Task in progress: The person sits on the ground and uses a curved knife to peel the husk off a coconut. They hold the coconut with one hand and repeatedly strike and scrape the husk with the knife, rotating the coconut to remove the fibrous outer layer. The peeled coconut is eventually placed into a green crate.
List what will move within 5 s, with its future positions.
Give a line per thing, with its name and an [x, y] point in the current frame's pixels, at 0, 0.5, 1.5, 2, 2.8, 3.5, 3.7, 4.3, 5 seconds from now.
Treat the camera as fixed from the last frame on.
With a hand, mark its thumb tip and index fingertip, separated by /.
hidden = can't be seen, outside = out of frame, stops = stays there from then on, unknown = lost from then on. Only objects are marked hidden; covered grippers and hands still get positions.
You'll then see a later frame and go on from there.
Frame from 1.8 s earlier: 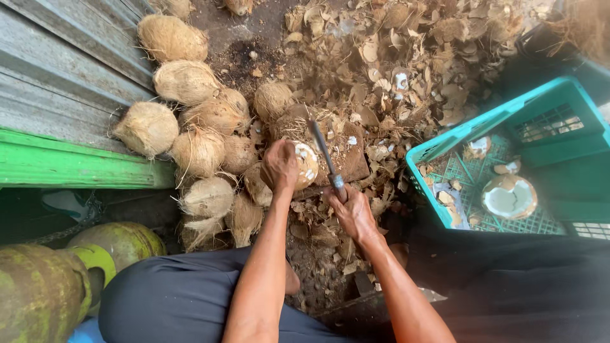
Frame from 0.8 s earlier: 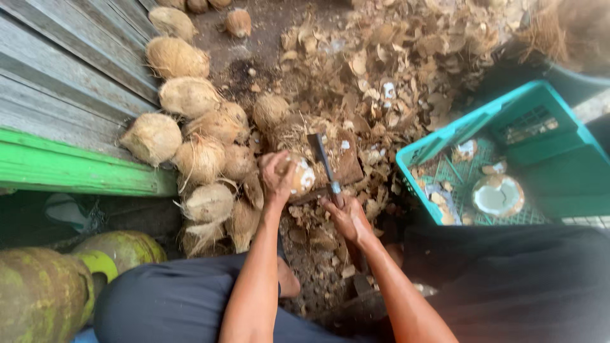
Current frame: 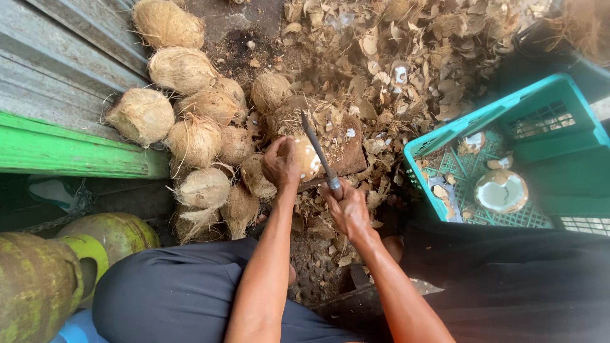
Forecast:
shelled coconut with white patches: [299, 158] [293, 161] [290, 158] [287, 161] [286, 160] [282, 161] [276, 168] [287, 163] [291, 160]
curved knife with wooden handle: [333, 182] [333, 182] [332, 182] [322, 182] [325, 175] [321, 179] [332, 173] [365, 163] [331, 182]
left hand: [288, 140]/[289, 143] [285, 140]/[285, 142] [289, 139]/[282, 137] [287, 142]/[280, 138] [286, 141]/[281, 141] [288, 146]/[262, 143] [281, 158]/[261, 148] [296, 166]/[280, 139] [283, 138]/[282, 144]
right hand: [328, 186]/[332, 199] [323, 195]/[341, 206] [322, 194]/[324, 202] [318, 197]/[322, 207] [311, 191]/[324, 209] [313, 193]/[323, 204] [321, 188]/[325, 197] [349, 173]/[354, 188] [322, 191]/[327, 196]

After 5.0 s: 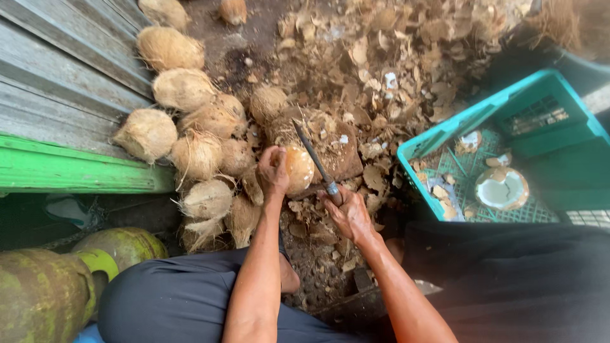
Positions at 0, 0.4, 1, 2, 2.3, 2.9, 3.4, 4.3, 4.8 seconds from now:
left hand: [284, 148]/[283, 153] [284, 151]/[279, 146] [305, 170]/[287, 144] [280, 147]/[284, 151] [274, 150]/[278, 153] [280, 156]/[275, 147] [284, 143]/[279, 145] [278, 157]/[271, 149] [267, 160]/[259, 154]
right hand: [323, 196]/[329, 201] [327, 196]/[341, 208] [321, 204]/[332, 215] [335, 197]/[342, 210] [327, 205]/[329, 211] [323, 206]/[329, 212] [329, 204]/[331, 212] [327, 203]/[330, 204] [314, 206]/[327, 216]

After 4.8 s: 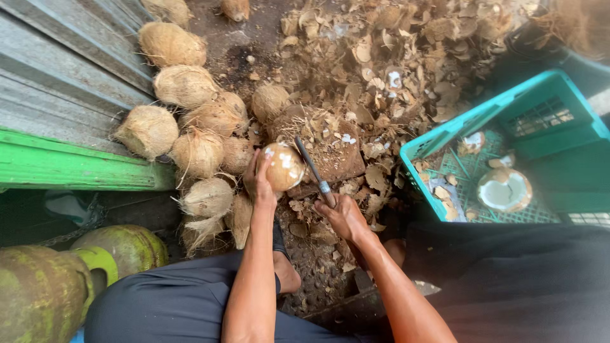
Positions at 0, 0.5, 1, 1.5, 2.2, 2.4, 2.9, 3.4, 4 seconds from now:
shelled coconut with white patches: [282, 167] [292, 164] [292, 164] [292, 164] [286, 159] [316, 136] [462, 180] [468, 169] [468, 169]
curved knife with wooden handle: [324, 187] [334, 190] [335, 187] [332, 185] [321, 190] [322, 192] [325, 195] [327, 195] [340, 204]
left hand: [268, 158]/[260, 152] [285, 149]/[271, 149] [287, 149]/[271, 150] [282, 150]/[268, 150] [287, 142]/[260, 145] [327, 130]/[293, 116] [465, 202]/[481, 160] [249, 148]/[229, 146] [229, 155]/[181, 162]
right hand: [314, 205]/[328, 215] [326, 205]/[332, 219] [326, 198]/[330, 209] [323, 204]/[328, 213] [312, 208]/[322, 215] [313, 208]/[322, 218] [318, 212]/[327, 223] [319, 210]/[327, 221] [330, 217]/[335, 227]

